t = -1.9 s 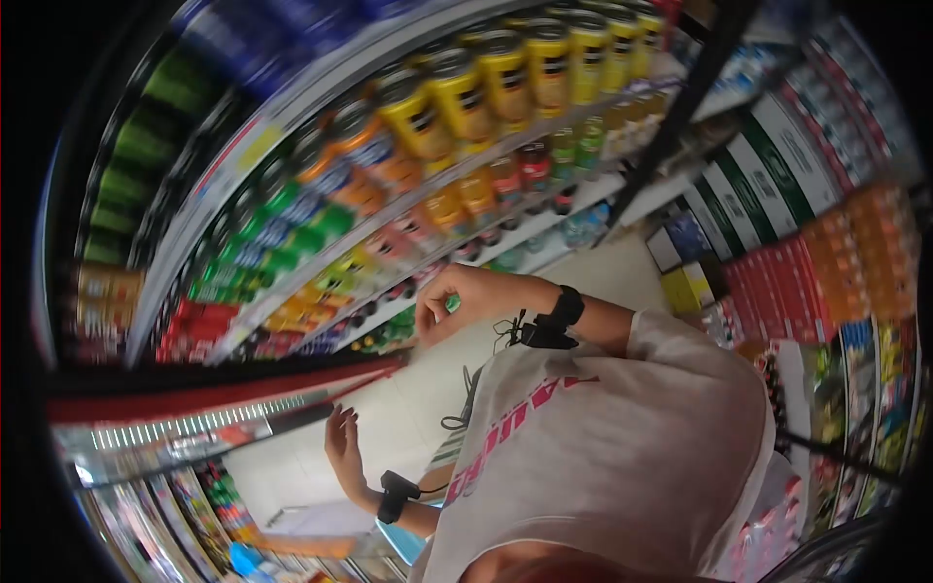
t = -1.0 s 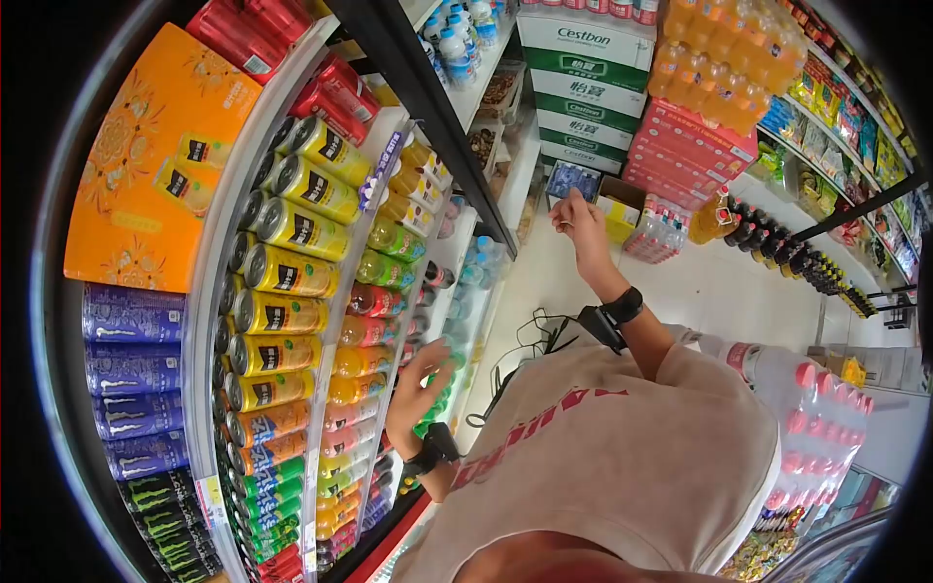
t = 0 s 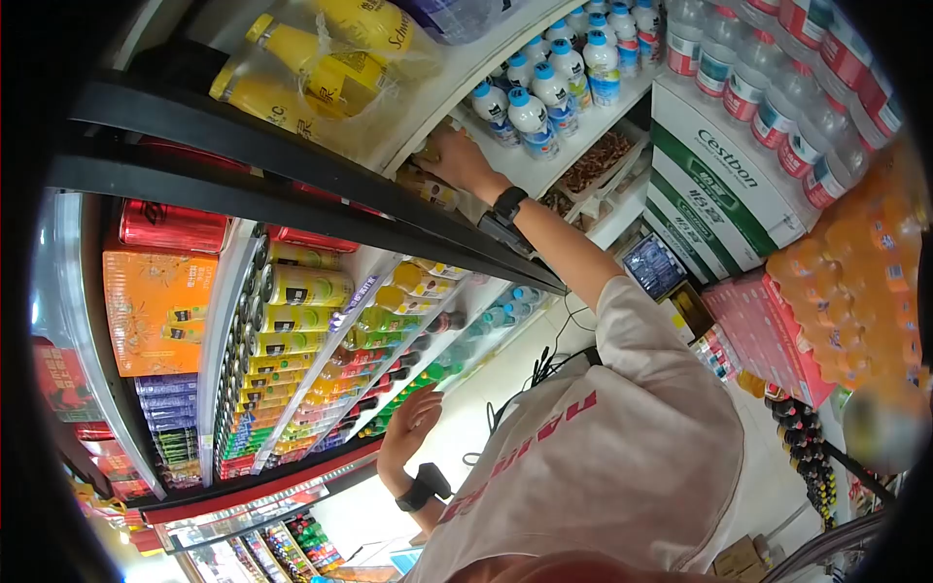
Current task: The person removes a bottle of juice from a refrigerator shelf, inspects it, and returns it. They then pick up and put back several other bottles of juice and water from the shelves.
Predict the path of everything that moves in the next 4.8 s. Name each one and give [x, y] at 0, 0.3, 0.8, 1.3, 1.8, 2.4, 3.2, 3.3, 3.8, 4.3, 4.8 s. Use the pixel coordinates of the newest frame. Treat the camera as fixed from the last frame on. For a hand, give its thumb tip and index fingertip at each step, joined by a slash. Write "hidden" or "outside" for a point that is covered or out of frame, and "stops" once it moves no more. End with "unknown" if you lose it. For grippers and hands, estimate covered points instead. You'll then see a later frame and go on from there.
yellow juice bottle with white cap and orange-fruit label: [437, 152] [455, 166] [515, 295] [325, 463] [305, 503] [282, 541] outside outside outside outside outside
left hand: [439, 412]/[434, 386] [436, 409]/[432, 385] [402, 432]/[403, 413] [341, 492]/[325, 472] [326, 517]/[322, 505] [287, 531]/[279, 533] outside outside outside outside outside
right hand: [421, 164]/[423, 131] [445, 182]/[452, 153] [446, 313]/[452, 299] [287, 481]/[293, 479] [285, 515]/[289, 512] [312, 539]/[306, 540] [321, 565]/[317, 565] [325, 569]/[321, 569] [343, 578]/[343, 577] outside [348, 570]/[351, 570]

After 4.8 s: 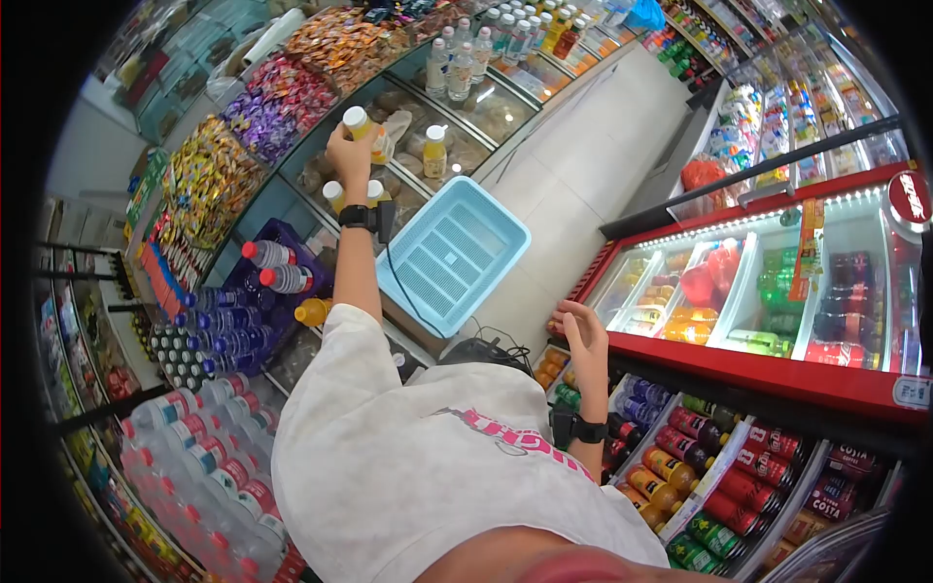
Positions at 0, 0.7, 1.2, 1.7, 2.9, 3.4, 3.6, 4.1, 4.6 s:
yellow juice bottle with white cap and orange-fruit label: [367, 136] [373, 165] [377, 166] stops
left hand: [377, 126]/[356, 122] [381, 159]/[367, 145] [476, 112]/[448, 76] [611, 520]/[621, 504] outside outside outside outside outside
right hand: [567, 317]/[563, 305] [578, 336]/[575, 329] [603, 438]/[602, 428] [569, 562]/[567, 569] outside outside outside outside outside

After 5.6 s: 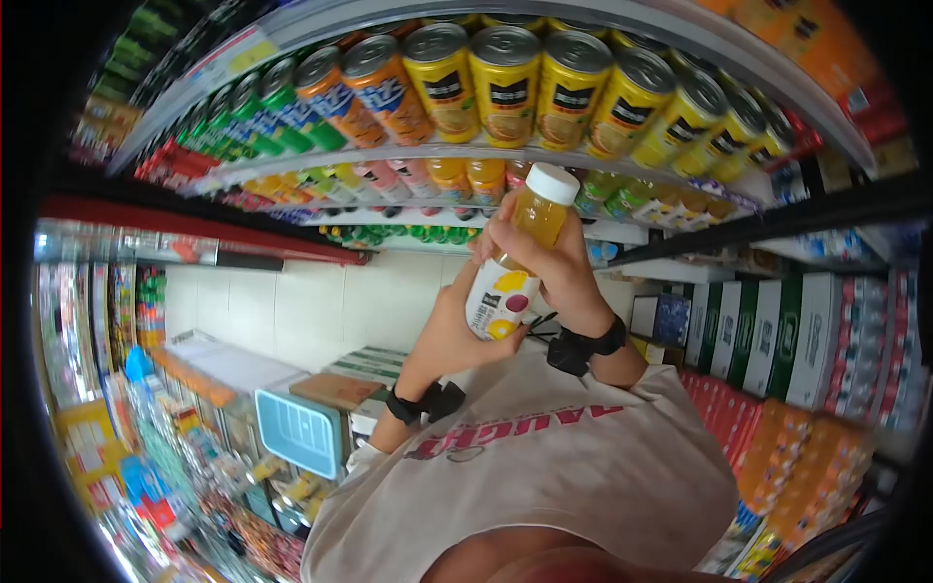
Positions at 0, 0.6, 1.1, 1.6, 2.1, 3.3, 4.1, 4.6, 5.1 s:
yellow juice bottle with white cap and passion-fruit label: [518, 255] [338, 274] [221, 348] [188, 366] [185, 382] [205, 496] [309, 506] [314, 493] [304, 497]
left hand: [523, 333]/[506, 263] [411, 304]/[340, 280] [290, 376]/[281, 331] [230, 372]/[214, 346] [190, 362]/[173, 357] [210, 481]/[213, 490] [307, 495]/[314, 504] [317, 485]/[323, 499] [275, 446]/[276, 457]
right hand: [495, 228]/[502, 221] [304, 261]/[312, 254] [197, 339]/[206, 331] [182, 354]/[186, 352] [216, 387]/[203, 373] [229, 404]/[226, 406] [247, 409]/[253, 409] [250, 393]/[255, 395] [288, 349]/[293, 340]

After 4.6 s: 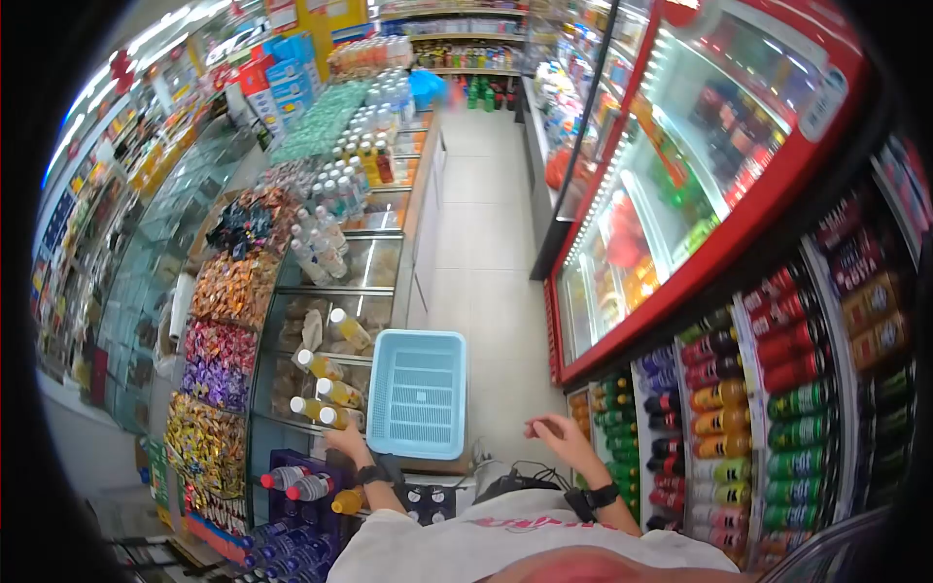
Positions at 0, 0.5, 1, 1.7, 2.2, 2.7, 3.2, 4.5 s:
yellow juice bottle with white cap and passion-fruit label: [341, 418] [362, 452] stops
left hand: [350, 418]/[329, 420] [428, 412]/[406, 404] outside unknown
right hand: [537, 427]/[529, 426] [640, 529]/[646, 531] [680, 582]/outside outside outside unknown

